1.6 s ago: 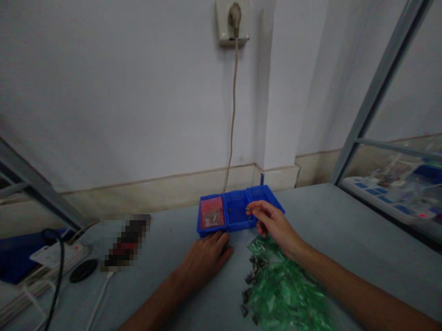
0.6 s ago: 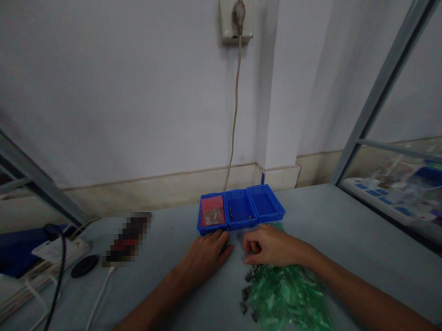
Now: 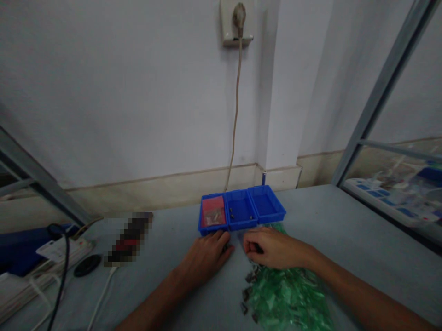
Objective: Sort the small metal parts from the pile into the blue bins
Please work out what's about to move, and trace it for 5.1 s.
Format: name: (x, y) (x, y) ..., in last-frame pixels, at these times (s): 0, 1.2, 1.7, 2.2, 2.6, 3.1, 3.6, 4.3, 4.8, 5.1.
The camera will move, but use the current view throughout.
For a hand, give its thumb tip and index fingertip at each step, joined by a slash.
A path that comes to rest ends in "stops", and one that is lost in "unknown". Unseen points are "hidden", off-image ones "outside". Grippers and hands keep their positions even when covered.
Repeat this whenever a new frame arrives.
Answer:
small dark metal part: hidden hidden hidden (235, 260) (221, 272) stops
right hand: (252, 256)/(251, 256) (243, 254)/(243, 250) (241, 257)/(239, 249) (239, 258)/(240, 251) (236, 270)/(233, 259) (236, 305)/(229, 277) (236, 294)/(242, 271) (238, 277)/(242, 271) (237, 265)/(241, 260) (239, 253)/(241, 253)

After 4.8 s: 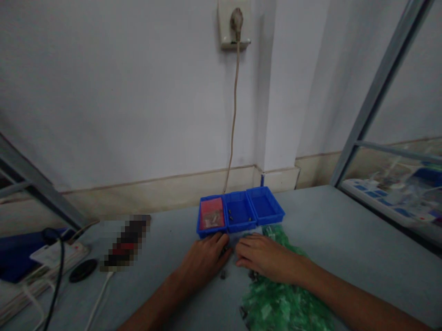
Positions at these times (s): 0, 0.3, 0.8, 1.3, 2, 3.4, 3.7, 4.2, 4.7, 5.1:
right hand: (238, 266)/(242, 262) (239, 254)/(241, 255) (252, 211)/(249, 218) (253, 213)/(248, 214) (252, 211)/(247, 214) (253, 211)/(247, 211) (247, 221)/(247, 213) (251, 212)/(248, 212) (255, 210)/(252, 211) (255, 210)/(252, 210)

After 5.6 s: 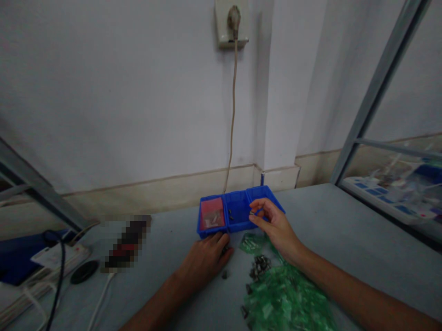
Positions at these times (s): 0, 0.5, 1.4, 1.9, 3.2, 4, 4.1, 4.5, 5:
small dark metal part: (252, 212) (253, 211) (256, 214) (250, 215) (249, 218) (253, 211) (258, 210) (261, 208) (259, 211)
right hand: (250, 215)/(252, 207) (253, 211)/(250, 212) (255, 213)/(251, 211) (250, 218)/(248, 213) (249, 221)/(248, 216) (256, 206)/(254, 211) (257, 205)/(255, 214) (257, 205)/(261, 218) (257, 207)/(259, 220)

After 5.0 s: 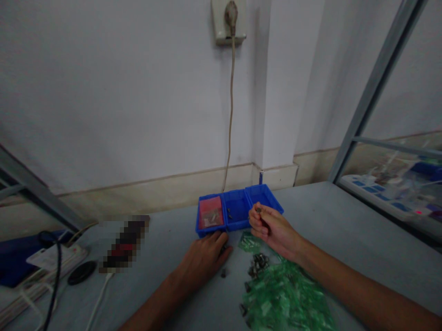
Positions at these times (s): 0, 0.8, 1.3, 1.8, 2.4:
small dark metal part: (258, 210) (259, 211) (250, 212) (247, 218) (249, 209)
right hand: (255, 205)/(258, 219) (255, 206)/(258, 219) (252, 210)/(251, 212) (245, 221)/(250, 217) (251, 211)/(250, 210)

